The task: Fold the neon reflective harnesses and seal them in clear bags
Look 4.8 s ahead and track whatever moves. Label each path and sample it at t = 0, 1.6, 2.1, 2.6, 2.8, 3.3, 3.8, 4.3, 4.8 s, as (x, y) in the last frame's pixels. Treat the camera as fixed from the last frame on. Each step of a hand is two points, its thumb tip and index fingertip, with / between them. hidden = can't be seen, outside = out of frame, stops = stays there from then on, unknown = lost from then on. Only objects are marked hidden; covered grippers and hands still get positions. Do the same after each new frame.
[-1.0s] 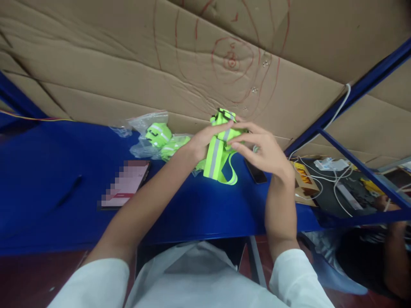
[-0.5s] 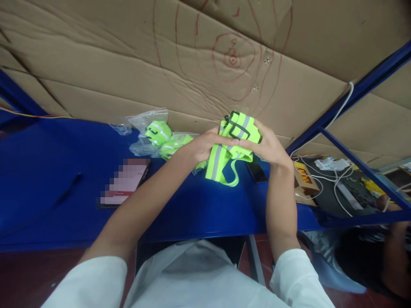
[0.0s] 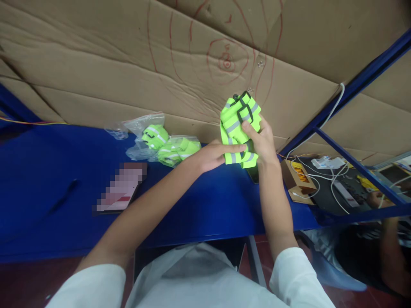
neon reflective harness: (240, 128) (237, 127) (270, 115) (273, 115) (265, 117) (253, 139) (241, 138) (236, 139) (242, 129)
clear zip bag: (139, 152) (139, 152) (139, 152) (141, 151) (142, 119) (217, 112) (215, 108) (217, 119) (196, 100)
left hand: (248, 148)/(250, 137) (243, 135)/(232, 98) (172, 120)/(164, 119) (158, 126)/(151, 127) (151, 108)/(145, 110) (189, 116)/(193, 113) (223, 120)/(220, 126) (204, 126)/(197, 132) (217, 122)/(215, 120)
right hand: (240, 123)/(239, 113) (241, 130)/(232, 106) (260, 122)/(275, 98) (264, 121)/(277, 98) (259, 122)/(271, 100) (255, 148)/(248, 113) (236, 150)/(233, 126) (229, 144)/(230, 131) (239, 126)/(239, 119)

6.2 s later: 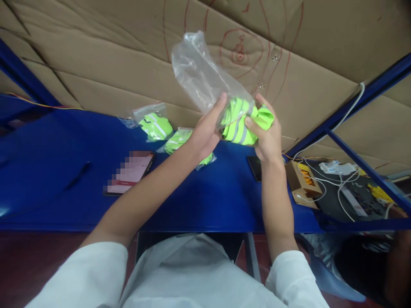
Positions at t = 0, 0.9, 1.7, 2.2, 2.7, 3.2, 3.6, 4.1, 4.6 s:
neon reflective harness: (245, 121) (254, 118) (256, 118) (248, 119) (247, 117) (233, 120) (229, 133) (226, 181) (217, 200)
clear zip bag: (205, 79) (206, 93) (199, 85) (189, 83) (197, 80) (212, 70) (213, 78) (206, 153) (201, 185)
left hand: (225, 93)/(244, 105) (225, 95)/(236, 102) (240, 104)/(243, 93) (241, 108)/(244, 97) (245, 110)/(249, 102) (236, 108)/(245, 107) (237, 118)/(240, 104) (231, 175)/(229, 168) (224, 204)/(224, 196)
right hand: (249, 116)/(253, 98) (245, 119)/(261, 103) (249, 126)/(264, 92) (246, 117)/(259, 98) (256, 115)/(261, 97) (246, 121)/(240, 97) (237, 120)/(235, 114) (233, 171)/(236, 167) (227, 200)/(226, 181)

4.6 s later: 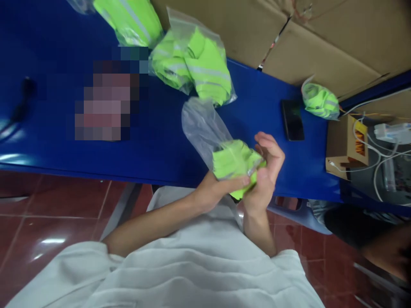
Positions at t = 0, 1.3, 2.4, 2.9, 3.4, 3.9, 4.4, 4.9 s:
neon reflective harness: (236, 166) (222, 146) (217, 132) (244, 162) (229, 158) (218, 133) (215, 131) (210, 140)
clear zip bag: (213, 139) (218, 132) (214, 133) (248, 166) (235, 152) (217, 128) (216, 127) (210, 135)
left hand: (247, 174)/(246, 159) (221, 137)/(239, 144) (236, 156)/(243, 161) (229, 194)/(227, 166) (250, 111)/(250, 125) (227, 97)/(224, 101) (220, 89)/(224, 95) (227, 103)/(222, 105)

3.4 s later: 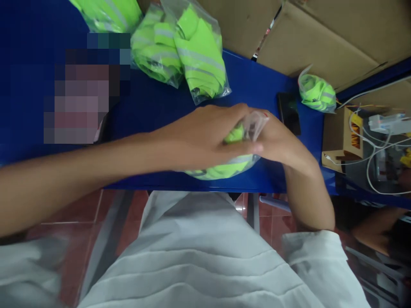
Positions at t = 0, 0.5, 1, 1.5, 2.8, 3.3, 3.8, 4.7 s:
neon reflective harness: (225, 158) (212, 131) (209, 129) (203, 138) (209, 138) (212, 137) (214, 145) (214, 158)
clear zip bag: (231, 152) (210, 125) (209, 124) (203, 134) (208, 136) (211, 134) (213, 141) (212, 154)
left hand: (246, 106)/(246, 122) (219, 90)/(217, 94) (211, 80)/(216, 87) (219, 97)/(214, 99) (215, 75)/(224, 96) (218, 87)/(224, 93) (229, 116)/(227, 97) (234, 137)/(234, 115)
right hand: (229, 118)/(246, 118) (240, 107)/(239, 106) (250, 106)/(243, 114) (238, 113)/(244, 126) (243, 117)/(241, 117) (243, 110)/(245, 117) (239, 113)/(240, 118) (231, 123)/(234, 126)

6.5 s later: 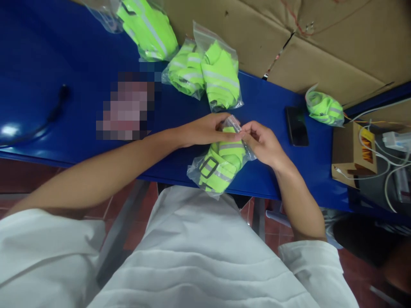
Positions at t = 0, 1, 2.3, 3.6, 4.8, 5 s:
neon reflective harness: (223, 163) (243, 142) (268, 91) stops
clear zip bag: (222, 159) (245, 141) (268, 92) stops
bagged neon harness: (324, 108) (324, 108) (323, 102) (275, 52) stops
bagged neon harness: (219, 71) (219, 71) (219, 71) (219, 71) (233, 109) (237, 111)
left hand: (243, 140)/(241, 131) (243, 155)/(249, 117) (239, 125)/(234, 133) (238, 112)/(234, 103) (230, 82)/(219, 94) (235, 101)/(220, 104)
right hand: (238, 132)/(240, 136) (272, 106)/(268, 114) (302, 104)/(324, 88) (302, 49)/(299, 38) (250, 131)/(239, 114) (252, 129)/(245, 113)

